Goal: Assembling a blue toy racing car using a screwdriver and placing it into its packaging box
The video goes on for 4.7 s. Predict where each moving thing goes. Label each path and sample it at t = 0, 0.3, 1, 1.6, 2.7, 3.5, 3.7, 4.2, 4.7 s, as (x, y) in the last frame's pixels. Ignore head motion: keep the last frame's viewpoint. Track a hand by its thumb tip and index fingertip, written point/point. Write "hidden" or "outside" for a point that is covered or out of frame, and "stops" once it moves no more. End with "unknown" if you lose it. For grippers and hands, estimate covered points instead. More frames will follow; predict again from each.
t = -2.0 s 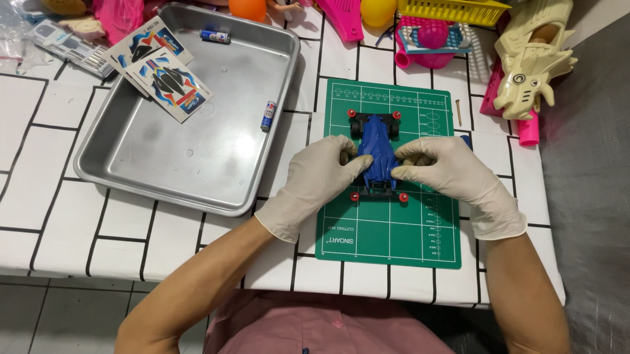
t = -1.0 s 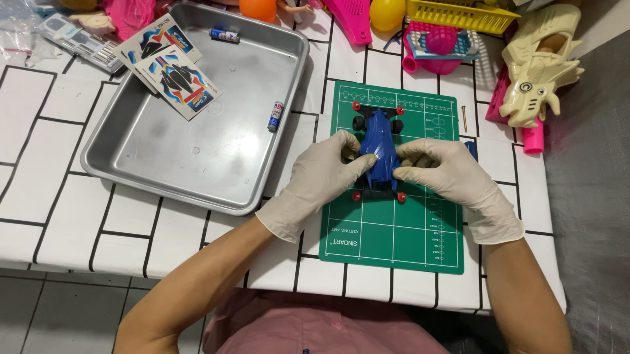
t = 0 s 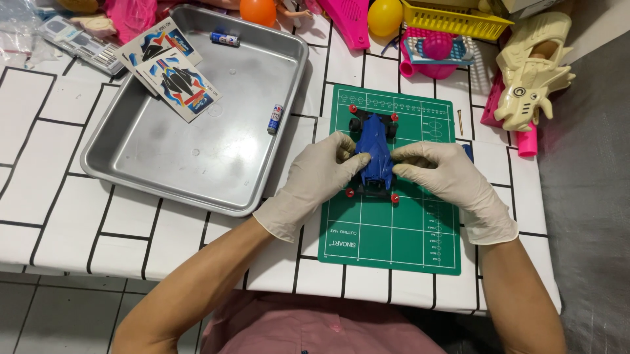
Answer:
blue toy racing car: (375, 153) (374, 155) (372, 153) (373, 154) (352, 96) (368, 130) (365, 137) (362, 145) (359, 144)
plain gray cardboard box base: (527, 5) (527, 5) outside outside (475, 126) (360, 173) stops
left hand: (369, 157)/(352, 152) (372, 161)/(353, 152) (367, 161)/(352, 155) (367, 161)/(352, 143) (336, 110)/(341, 94) (363, 143)/(346, 113) (362, 150)/(346, 132) (348, 144)/(338, 147) (307, 100)/(295, 88)
right hand: (390, 169)/(389, 154) (411, 156)/(409, 145) (574, 11)/outside outside (456, 189)/(454, 188) (363, 228)/(358, 250) (358, 235)/(347, 243) (355, 234)/(338, 235) (351, 233)/(353, 248)

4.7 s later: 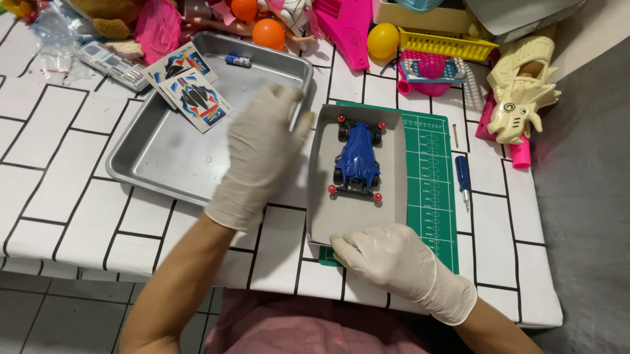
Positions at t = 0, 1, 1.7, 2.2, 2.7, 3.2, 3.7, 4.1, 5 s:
colorful car sticker sheet: (197, 99) (192, 96) (366, 205) (356, 214) (343, 213) stops
box lid with racing car artwork: (517, 14) (517, 14) (517, 14) (517, 14) (517, 14) (517, 14) outside outside (468, 58)
left hand: (310, 111)/(298, 100) (176, 109)/(144, 79) (353, 190)/(367, 178) (344, 202)/(363, 185) (349, 157)/(350, 153) (301, 130)/(304, 129) (301, 142)/(303, 147) (302, 139)/(303, 145) (311, 123)/(294, 80)
right hand: (348, 232)/(350, 246) (347, 238)/(348, 242) (396, 204)/(395, 201) (408, 192)/(407, 188) (446, 145)/(450, 126) (512, 50)/(517, 5) (511, 43)/(502, 22) (504, 33)/(506, 18) (536, 114)/(545, 104)

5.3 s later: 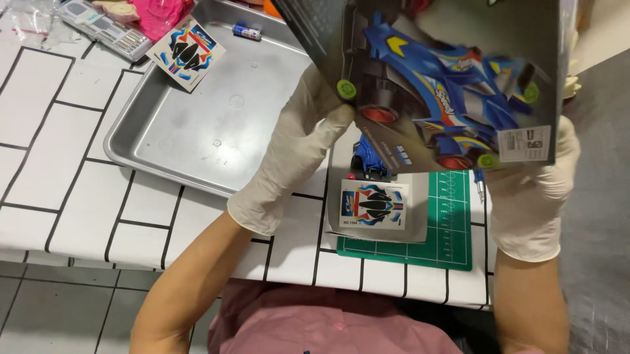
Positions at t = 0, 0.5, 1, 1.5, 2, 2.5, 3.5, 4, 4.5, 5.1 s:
box lid with racing car artwork: (438, 69) (424, 101) (406, 146) (396, 152) (394, 151) (391, 145) (392, 154) (393, 157) (395, 158) (400, 153)
left hand: (349, 109)/(342, 58) (357, 108)/(354, 66) (372, 138)/(372, 126) (362, 148)/(353, 152) (360, 145)/(351, 139) (357, 133)/(343, 106) (370, 201)/(344, 115) (367, 207)/(343, 117) (366, 244)/(355, 142) (345, 206)/(372, 187)
right hand: (532, 134)/(541, 96) (527, 168)/(505, 106) (459, 189)/(463, 123) (443, 183)/(446, 120) (440, 177)/(438, 125) (439, 169)/(434, 119) (429, 211)/(427, 130) (427, 213)/(426, 135) (434, 199)/(431, 136) (439, 188)/(436, 132)

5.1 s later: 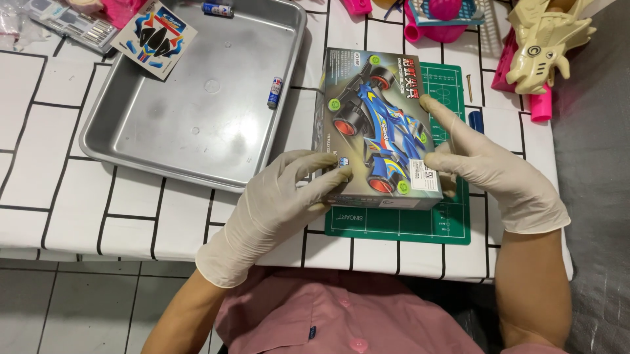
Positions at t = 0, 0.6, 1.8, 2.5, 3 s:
left hand: (326, 187)/(346, 165) (326, 206)/(339, 139) (335, 200)/(338, 146) (322, 188)/(340, 160) (317, 185)/(340, 160)
right hand: (425, 160)/(422, 99) (428, 153)/(427, 95) (420, 211)/(425, 114) (416, 213)/(432, 140) (418, 199)/(433, 152)

